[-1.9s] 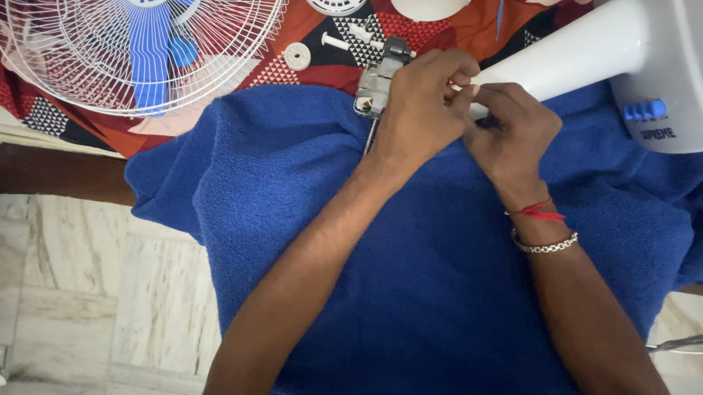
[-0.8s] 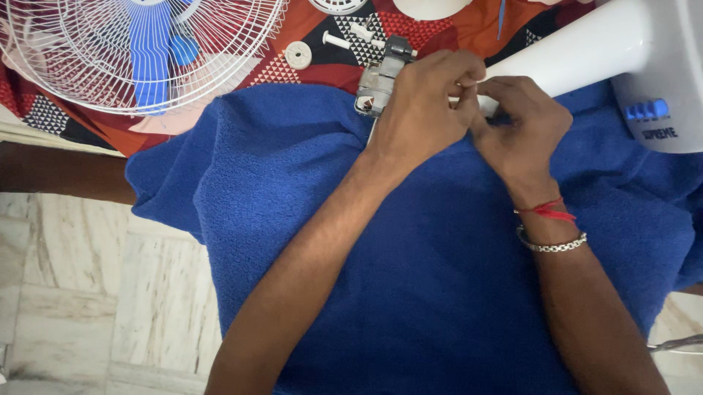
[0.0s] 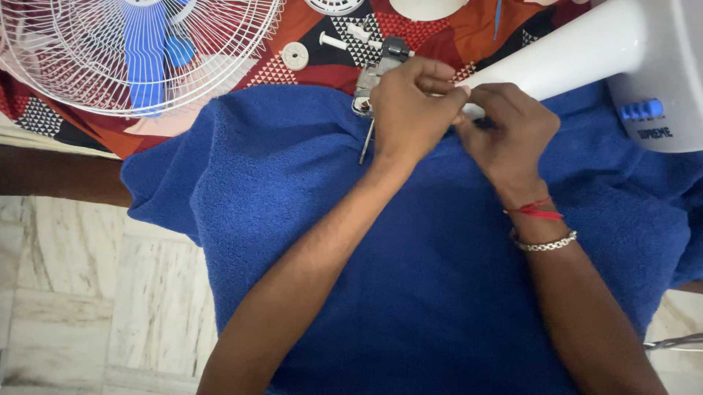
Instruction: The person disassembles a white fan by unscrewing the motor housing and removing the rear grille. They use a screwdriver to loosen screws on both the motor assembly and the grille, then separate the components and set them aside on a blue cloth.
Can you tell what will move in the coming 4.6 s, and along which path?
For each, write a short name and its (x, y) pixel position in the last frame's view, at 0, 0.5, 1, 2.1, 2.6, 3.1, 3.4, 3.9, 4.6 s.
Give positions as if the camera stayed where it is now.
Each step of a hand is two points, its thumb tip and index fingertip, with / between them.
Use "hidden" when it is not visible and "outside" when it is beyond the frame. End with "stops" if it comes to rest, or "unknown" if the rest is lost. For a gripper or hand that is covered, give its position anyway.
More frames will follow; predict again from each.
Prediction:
grey metal fan motor with white bracket: (371, 83) (371, 83) (371, 83) (371, 83) (371, 83) (381, 82) (382, 83) (376, 87) (393, 94)
small blue screwdriver: hidden hidden hidden hidden hidden (485, 94) (483, 76) (475, 87) (474, 74)
left hand: (461, 89)/(449, 76) (469, 89)/(470, 69) (480, 95)/(477, 69) (481, 94)/(477, 78) (460, 76)/(452, 57) (430, 151)/(455, 76) (445, 146)/(439, 78) (437, 127)/(430, 86) (399, 44)/(352, 80)
right hand: (453, 113)/(472, 97) (463, 107)/(472, 84) (474, 98)/(472, 93) (468, 100)/(473, 96) (465, 102)/(469, 98) (473, 95)/(482, 90) (472, 84)/(505, 63) (476, 90)/(493, 76) (469, 87)/(478, 55)

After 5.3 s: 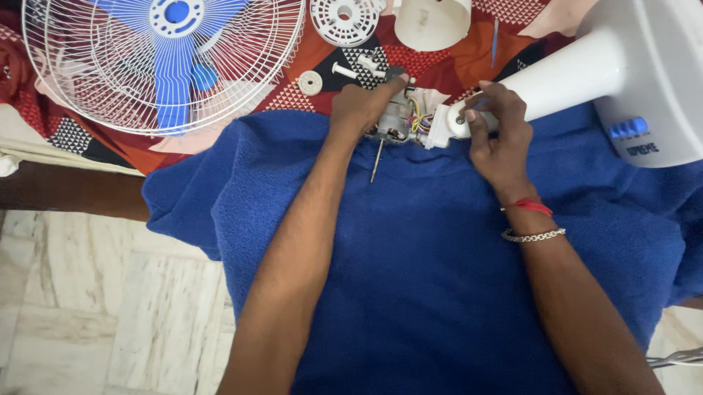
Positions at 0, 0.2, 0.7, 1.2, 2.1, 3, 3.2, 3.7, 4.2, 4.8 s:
grey metal fan motor with white bracket: (395, 116) (397, 114) (406, 112) (405, 116) (394, 102) (394, 113) (391, 113) stops
white fan stand with blue buttons: (613, 68) (613, 68) (621, 63) (629, 63) (615, 60) (612, 84) (606, 75) (600, 73) stops
small blue screwdriver: (476, 100) (481, 100) (507, 100) (515, 96) (487, 90) (478, 133) (488, 137) (480, 118) (475, 119) (483, 121)
left hand: (404, 78)/(367, 102) (403, 65)/(376, 97) (432, 129)/(409, 107) (424, 114)/(416, 115) (405, 112)/(396, 76) (411, 101)/(395, 98) (411, 93)/(402, 100) (409, 95)/(397, 100) stops
right hand: (471, 109)/(488, 85) (477, 106)/(497, 82) (496, 104)/(527, 80) (501, 98)/(536, 74) (482, 92)/(492, 65) (483, 130)/(489, 123) (480, 142)/(496, 130) (491, 114)/(503, 104) (484, 107)/(490, 95) (494, 103)/(492, 100)

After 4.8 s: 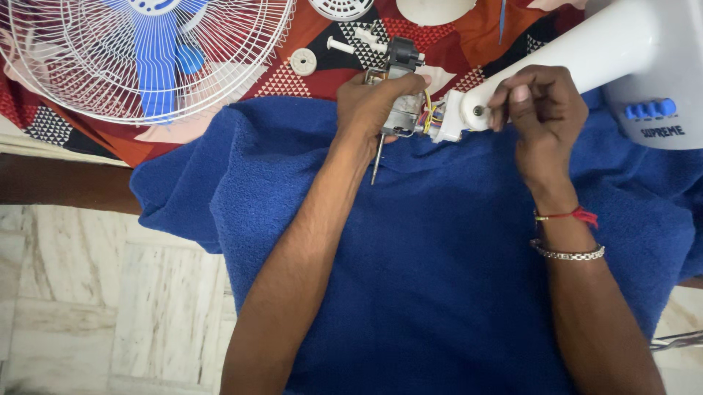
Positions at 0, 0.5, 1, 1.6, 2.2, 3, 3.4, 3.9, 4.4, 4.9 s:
left hand: (423, 79)/(408, 86) (422, 79)/(410, 87) (424, 79)/(409, 88) (338, 31)/(397, 58) (338, 31)/(397, 59) (340, 35)/(396, 60) (340, 32)/(404, 66) stops
right hand: (516, 83)/(513, 80) (509, 93)/(514, 80) (502, 93)/(493, 90) (516, 88)/(513, 89) (503, 85)/(500, 75) (510, 94)/(495, 105) (510, 97)/(524, 69) (500, 97)/(509, 72) (507, 98)/(520, 89) (512, 80)/(503, 78)

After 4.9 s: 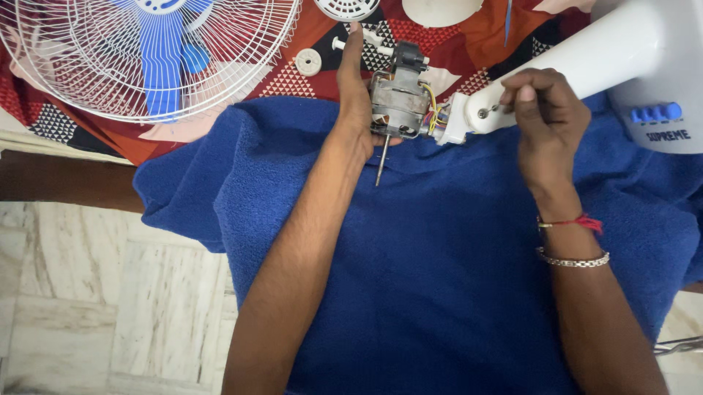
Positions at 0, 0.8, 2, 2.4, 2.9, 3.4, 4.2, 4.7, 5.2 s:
white fan stand with blue buttons: (640, 53) (640, 53) (640, 53) (640, 53) (640, 53) (656, 30) (646, 32) (646, 36) (656, 44)
small blue screwdriver: (505, 105) (504, 105) (532, 88) (525, 47) (491, 47) stops
left hand: (348, 32)/(409, 71) (352, 36)/(420, 86) (366, 35)/(417, 77) (384, 35)/(415, 80) (381, 38)/(411, 79) (406, 44)/(405, 72) (405, 51)/(406, 77) (408, 58)/(409, 82) (421, 78)/(380, 94)
right hand: (515, 82)/(507, 81) (524, 91)/(517, 84) (552, 83)/(546, 74) (520, 53)/(521, 46) outside/(530, 2) (520, 116)/(504, 111) (503, 97)/(489, 90) stops

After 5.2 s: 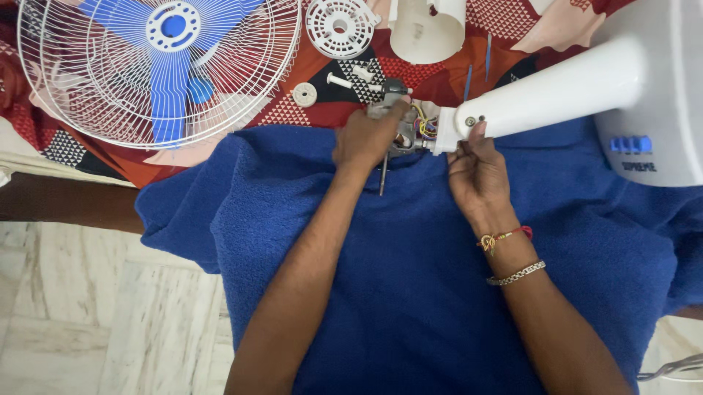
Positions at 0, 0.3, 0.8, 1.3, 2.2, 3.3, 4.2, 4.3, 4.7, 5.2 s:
grey metal fan motor with white bracket: (398, 127) (384, 124) (384, 124) (384, 124) (384, 124) (388, 119) (384, 129) stops
long metal bolt: (470, 121) (470, 121) (470, 121) hidden hidden (468, 132) (502, 121) (508, 118) (482, 113) (480, 111)
left hand: (408, 105)/(371, 119) (449, 128)/(446, 103) (470, 142)/(466, 118) (464, 143)/(458, 130) (458, 123)/(455, 106) (458, 137)/(450, 126) (449, 162)/(450, 125) (449, 166)/(450, 126) (464, 175)/(462, 105) (465, 117)/(469, 101)
right hand: (480, 124)/(473, 113) (473, 130)/(467, 118) (469, 139)/(469, 123) (479, 128)/(461, 120) (476, 128)/(465, 113) (459, 140)/(491, 80) (503, 116)/(617, 86) (520, 113)/(609, 82) (498, 116)/(540, 86) (490, 115)/(552, 76)

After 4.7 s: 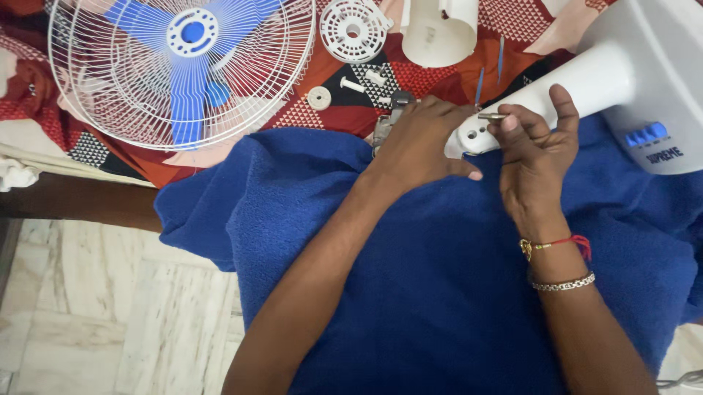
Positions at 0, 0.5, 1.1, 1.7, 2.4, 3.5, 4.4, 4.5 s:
grey metal fan motor with white bracket: (388, 127) (388, 127) (388, 127) (388, 127) (392, 130) (386, 133) (408, 129) (402, 131)
white fan stand with blue buttons: (621, 77) (621, 77) (621, 77) (622, 77) (625, 83) (665, 92) (654, 94) (650, 92)
long metal bolt: (492, 116) (489, 115) (349, 108) (346, 109) (341, 111) (341, 111) hidden hidden
left hand: (475, 179)/(473, 108) (476, 120)/(479, 105) (341, 95)/(338, 99) (336, 98)/(331, 90) (446, 193)/(469, 117) (443, 163)/(442, 115) (414, 141)/(400, 77) (404, 139)/(374, 81)
right hand: (509, 120)/(553, 89) (501, 119)/(565, 79) (485, 152)/(503, 114) (484, 154)/(501, 116) (498, 158)/(496, 122) (548, 140)/(534, 106) (511, 150)/(524, 108) (499, 150)/(507, 120)

